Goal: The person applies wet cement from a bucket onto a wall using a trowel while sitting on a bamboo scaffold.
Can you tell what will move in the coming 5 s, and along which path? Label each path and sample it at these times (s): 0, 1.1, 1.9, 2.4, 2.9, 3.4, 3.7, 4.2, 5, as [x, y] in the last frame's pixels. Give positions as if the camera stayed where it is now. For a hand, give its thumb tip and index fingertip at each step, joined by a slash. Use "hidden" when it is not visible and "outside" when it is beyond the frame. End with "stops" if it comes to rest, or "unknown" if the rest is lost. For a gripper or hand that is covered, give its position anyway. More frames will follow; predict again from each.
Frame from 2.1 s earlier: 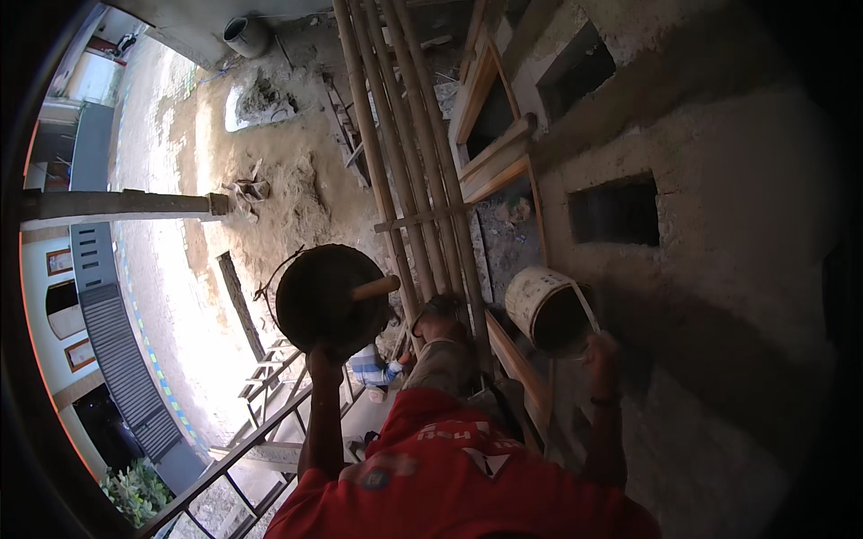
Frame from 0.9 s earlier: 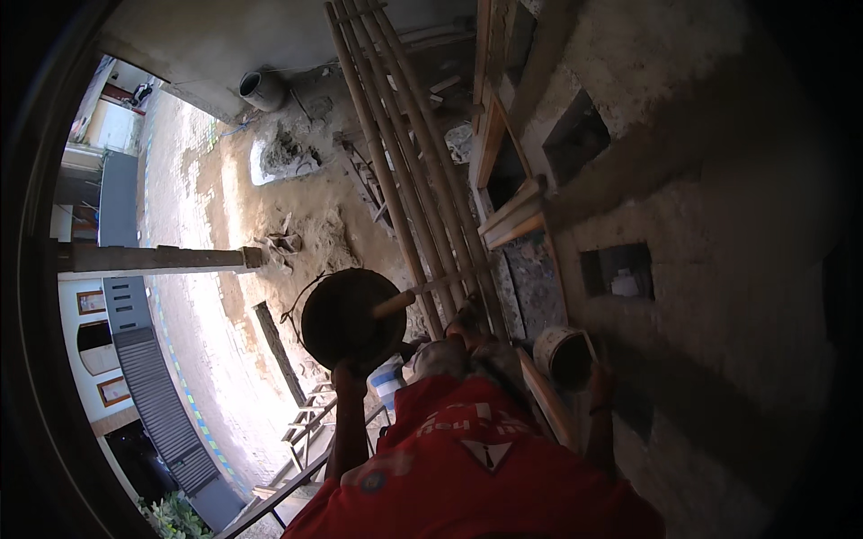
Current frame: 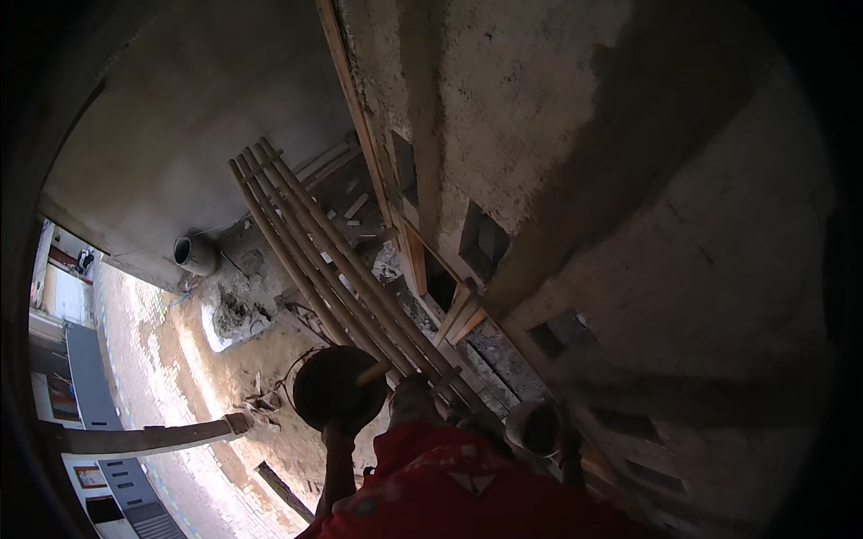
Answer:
black bucket: [340, 389] [330, 348] [346, 347] [354, 353] [366, 332] stops
white pail with strap handle: [534, 427] hidden hidden [512, 421] [462, 363] [434, 350] [428, 349] [423, 346] [399, 329]
trowel with wooden handle: [360, 380] [349, 343] [363, 340] [371, 349] [381, 329] stops
left hand: [356, 428]/[344, 423] [330, 362]/[335, 362] [343, 370]/[347, 367] [356, 389]/[350, 380] [364, 354]/[363, 352] [364, 346]/[367, 345] [362, 344]/[366, 342] [357, 355]/[350, 353] [411, 352]/[414, 340]
right hand: [561, 428]/[562, 425] [530, 435]/[526, 443] [536, 438]/[536, 441] [526, 443]/[526, 437] [472, 380]/[475, 379] [443, 355]/[445, 354] [434, 352]/[437, 349] [431, 345]/[433, 341] [409, 319]/[412, 315]

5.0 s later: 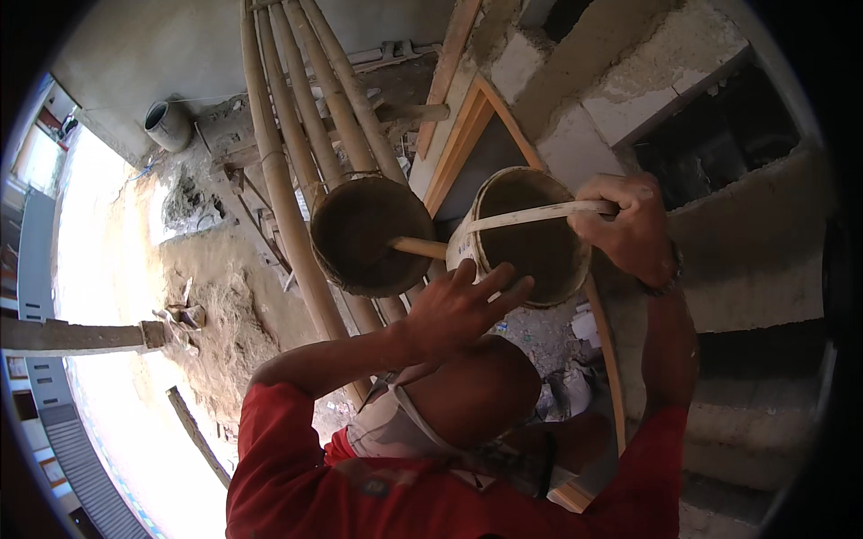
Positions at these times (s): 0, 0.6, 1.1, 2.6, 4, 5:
white pail with strap handle: [520, 239] [454, 246] [427, 262] [410, 266] [364, 126] [344, 123]
left hand: [491, 318]/[528, 287] [491, 337]/[474, 307] [455, 322]/[447, 308] [442, 314]/[435, 300] [321, 275]/[298, 285] [320, 271]/[298, 282]
right hand: [579, 214]/[586, 208] [494, 200]/[502, 190] [437, 203]/[444, 190] [448, 193]/[455, 180] [374, 67]/[380, 72] [420, 263]/[422, 250]

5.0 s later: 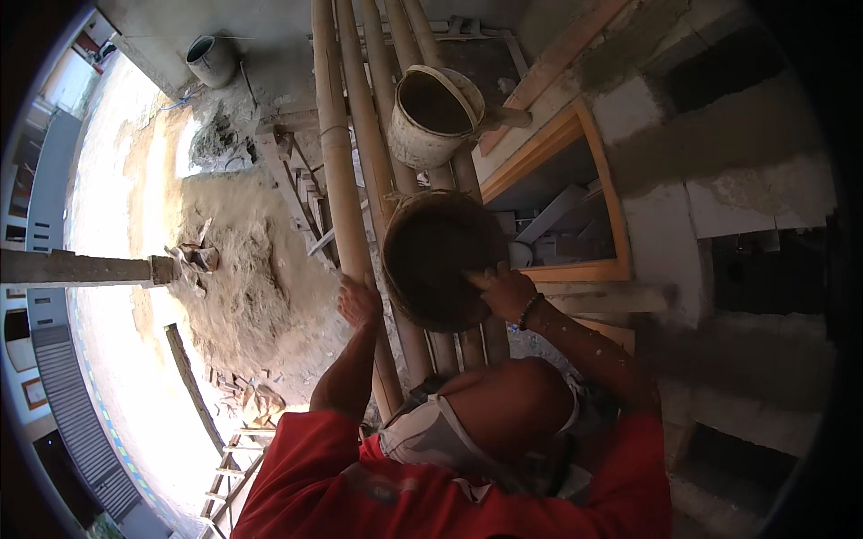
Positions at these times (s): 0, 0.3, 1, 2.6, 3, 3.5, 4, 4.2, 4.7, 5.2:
trowel with wooden handle: [468, 275] [475, 277] [473, 266] [460, 236] [456, 256] [459, 275] [460, 271] [461, 289] [473, 245] [455, 284]
left hand: [369, 272]/[341, 276] [363, 263]/[348, 263] [401, 288]/[398, 262] [393, 283]/[391, 264] [401, 276]/[398, 260] [401, 284]/[401, 264] [403, 284]/[399, 262] [404, 290]/[400, 262] [404, 287]/[400, 258] [408, 284]/[403, 257]
right hand: [483, 293]/[488, 280] [498, 281]/[496, 270] [491, 272]/[496, 268] [469, 257]/[473, 258] [465, 276]/[470, 273] [472, 284]/[478, 283] [479, 282]/[479, 281] [470, 293]/[473, 291] [491, 263]/[485, 246] [473, 298]/[472, 293]

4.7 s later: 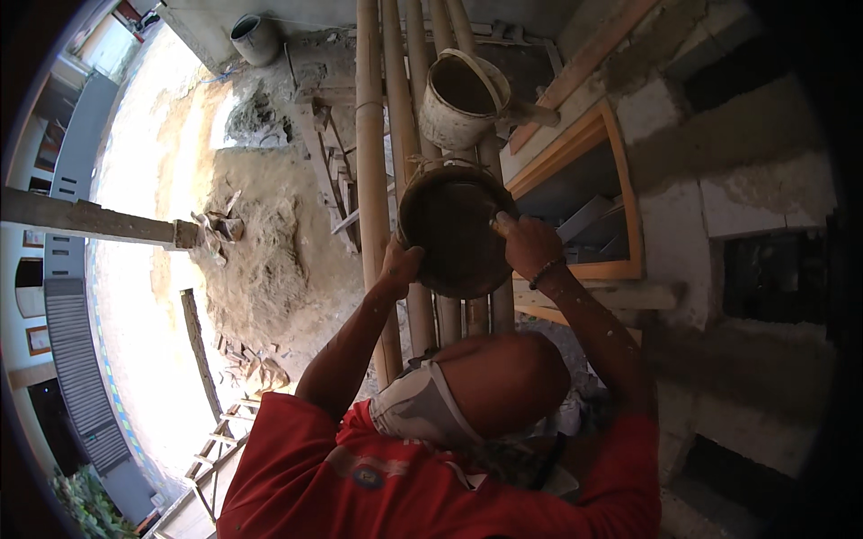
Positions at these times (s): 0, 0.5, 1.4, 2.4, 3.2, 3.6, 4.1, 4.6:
trowel with wooden handle: [491, 220] [471, 257] [474, 235] [460, 258] [465, 253] [471, 228] [475, 252] [475, 252]
left hand: [420, 252]/[420, 226] [424, 250]/[423, 226] [416, 248]/[417, 235] [421, 245]/[423, 236] [414, 245]/[417, 229] [419, 244]/[425, 238] [395, 230]/[391, 232] [371, 227]/[346, 220]
right hand: [506, 238]/[503, 222] [485, 271]/[485, 267] [487, 263]/[491, 257] [473, 272]/[473, 266] [478, 265]/[479, 262] [482, 245]/[484, 246] [613, 306]/[622, 313] [598, 287]/[608, 283]

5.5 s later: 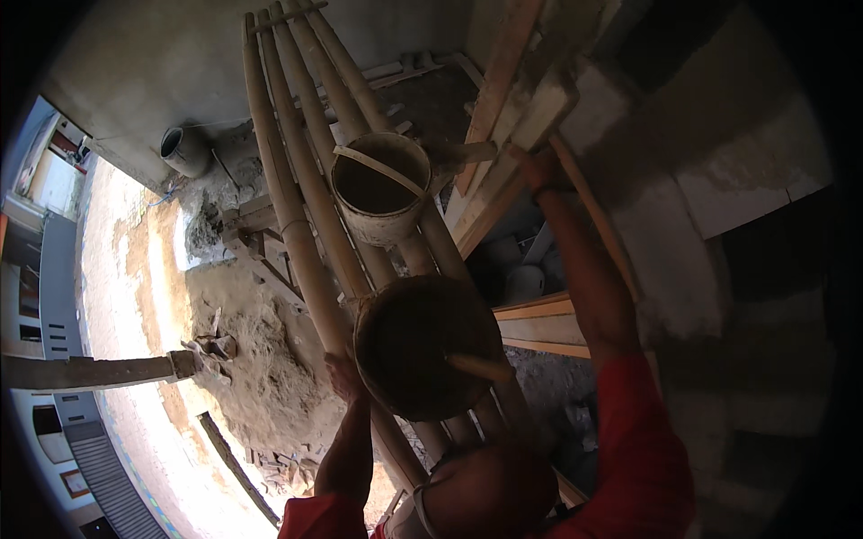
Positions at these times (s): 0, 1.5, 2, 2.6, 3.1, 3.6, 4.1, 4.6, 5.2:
black bucket: [426, 348] [426, 348] [423, 341] [429, 334] [531, 357] [596, 443] [590, 498] [569, 505] [570, 506]
trowel with wooden handle: [450, 360] [465, 321] [437, 352] [490, 355] [676, 453] outside outside outside outside
long wooden straightedge: [510, 164] [502, 218] stops
left hand: [345, 349]/[330, 361] [351, 365]/[351, 355] [385, 369]/[389, 355] [393, 372]/[398, 361] [476, 373]/[484, 361] [587, 418]/[596, 416] [595, 480]/[595, 480] [554, 494]/[558, 493] [551, 497]/[561, 497]
right hand: [507, 143]/[526, 143] [477, 335]/[477, 328] [461, 370]/[462, 358] [495, 373]/[494, 359] [652, 488]/[659, 473] outside outside outside outside

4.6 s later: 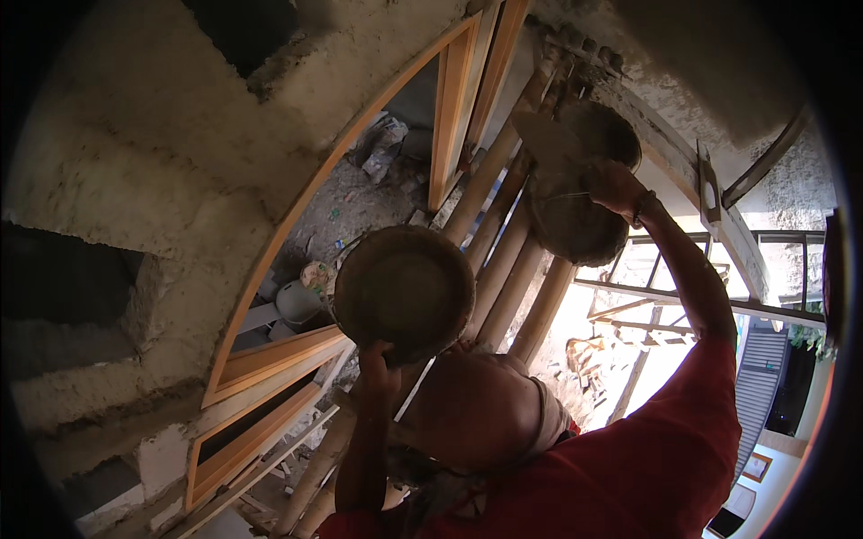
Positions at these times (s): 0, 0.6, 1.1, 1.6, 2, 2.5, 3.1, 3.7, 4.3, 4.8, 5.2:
trowel with wooden handle: [573, 162] [562, 142] [581, 154] [592, 156] [628, 214] [605, 325] [600, 295] [592, 308] [606, 263] [605, 270] [632, 217]
cement-filled bucket with wire handle: [578, 216] [557, 215] [561, 225] [568, 228] stops
left hand: [390, 348]/[389, 340] [395, 351]/[389, 339] [384, 346]/[384, 335] [379, 341]/[381, 330] [392, 351]/[388, 335] [400, 351]/[396, 335] [393, 343]/[390, 331] [394, 333]/[392, 325] [401, 348]/[396, 332] [398, 336]/[395, 326] [399, 333]/[393, 322]
right hand: [590, 190]/[582, 177] [585, 174]/[574, 150] [589, 187]/[590, 175] [599, 180]/[598, 158] [642, 231]/[646, 218] [621, 331]/[620, 326] [615, 293]/[617, 295] [607, 307]/[612, 309] [614, 266]/[616, 271] [628, 276]/[629, 278] [647, 229]/[646, 221]

